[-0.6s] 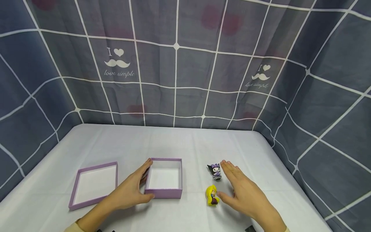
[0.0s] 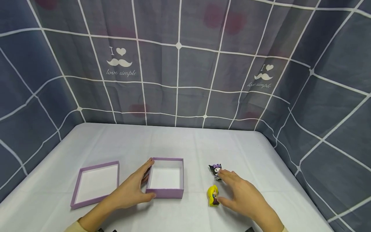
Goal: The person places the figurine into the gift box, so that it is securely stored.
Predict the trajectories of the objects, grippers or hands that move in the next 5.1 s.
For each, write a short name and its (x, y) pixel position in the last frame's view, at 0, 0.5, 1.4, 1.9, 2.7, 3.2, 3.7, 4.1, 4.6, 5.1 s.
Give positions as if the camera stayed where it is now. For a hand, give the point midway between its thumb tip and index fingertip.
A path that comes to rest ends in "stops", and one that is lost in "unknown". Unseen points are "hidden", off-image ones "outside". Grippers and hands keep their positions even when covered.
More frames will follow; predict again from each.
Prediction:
yellow-haired princess figurine: (213, 196) (213, 196) (213, 196) (212, 197) (215, 189) (213, 185) (208, 179) (203, 176) (196, 174) (189, 173)
right hand: (218, 187) (215, 192) (212, 198) (212, 201) (215, 193) (213, 188) (208, 182) (203, 178) (195, 176) (189, 175)

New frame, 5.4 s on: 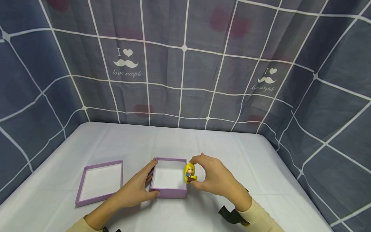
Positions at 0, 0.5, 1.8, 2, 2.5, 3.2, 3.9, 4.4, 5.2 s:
yellow-haired princess figurine: (190, 173) (183, 174) (168, 175) (166, 175) (163, 177) (159, 180) stops
right hand: (189, 175) (181, 176) (166, 178) (165, 178) (160, 180) (159, 183) (158, 184) stops

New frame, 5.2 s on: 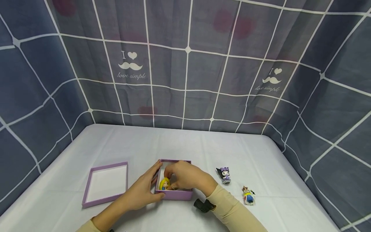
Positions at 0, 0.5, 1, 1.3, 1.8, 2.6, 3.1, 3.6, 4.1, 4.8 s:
right hand: (166, 187) (165, 187) (164, 187) (164, 187) (165, 183) (188, 172) (207, 167) (217, 169) (222, 176) (221, 176)

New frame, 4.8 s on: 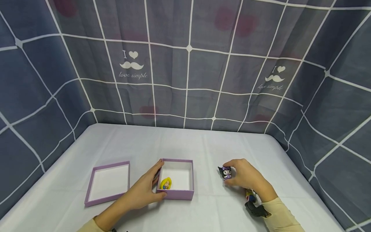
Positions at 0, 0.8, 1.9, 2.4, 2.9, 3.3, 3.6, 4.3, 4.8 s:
purple and black Kuromi figurine: (226, 173) (209, 162) (182, 169) (176, 170) (174, 172) (174, 173) (174, 175) stops
right hand: (223, 176) (206, 166) (178, 172) (171, 174) (169, 175) (169, 177) (169, 180) (169, 181) (171, 178)

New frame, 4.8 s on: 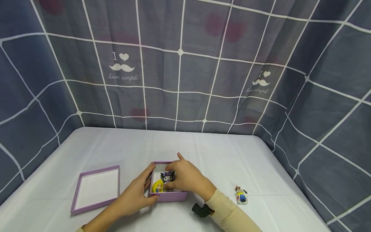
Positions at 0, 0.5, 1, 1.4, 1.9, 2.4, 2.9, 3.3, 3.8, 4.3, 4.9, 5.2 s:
blue, yellow and white figurine: (241, 195) (241, 195) (241, 195) (241, 195) (241, 195) (241, 195) (241, 195) (242, 194) (240, 195) (232, 190) (219, 178) (211, 175)
right hand: (163, 181) (172, 174) (188, 174) (204, 176) (222, 180) (236, 189) (240, 197) (239, 198) (237, 199) (229, 193) (215, 182) (208, 180)

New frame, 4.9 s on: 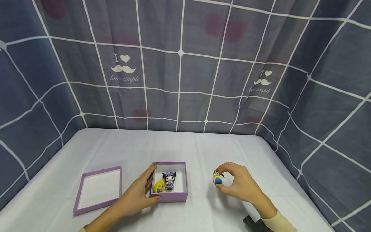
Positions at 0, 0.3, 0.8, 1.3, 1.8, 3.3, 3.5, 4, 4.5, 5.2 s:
blue, yellow and white figurine: (218, 179) (209, 175) (193, 176) (185, 179) (182, 181) (179, 183) (179, 183) (178, 185) (178, 186) (180, 187)
right hand: (216, 183) (208, 181) (192, 181) (183, 183) (179, 185) (178, 188) (178, 188) (178, 189) (179, 189) (173, 179)

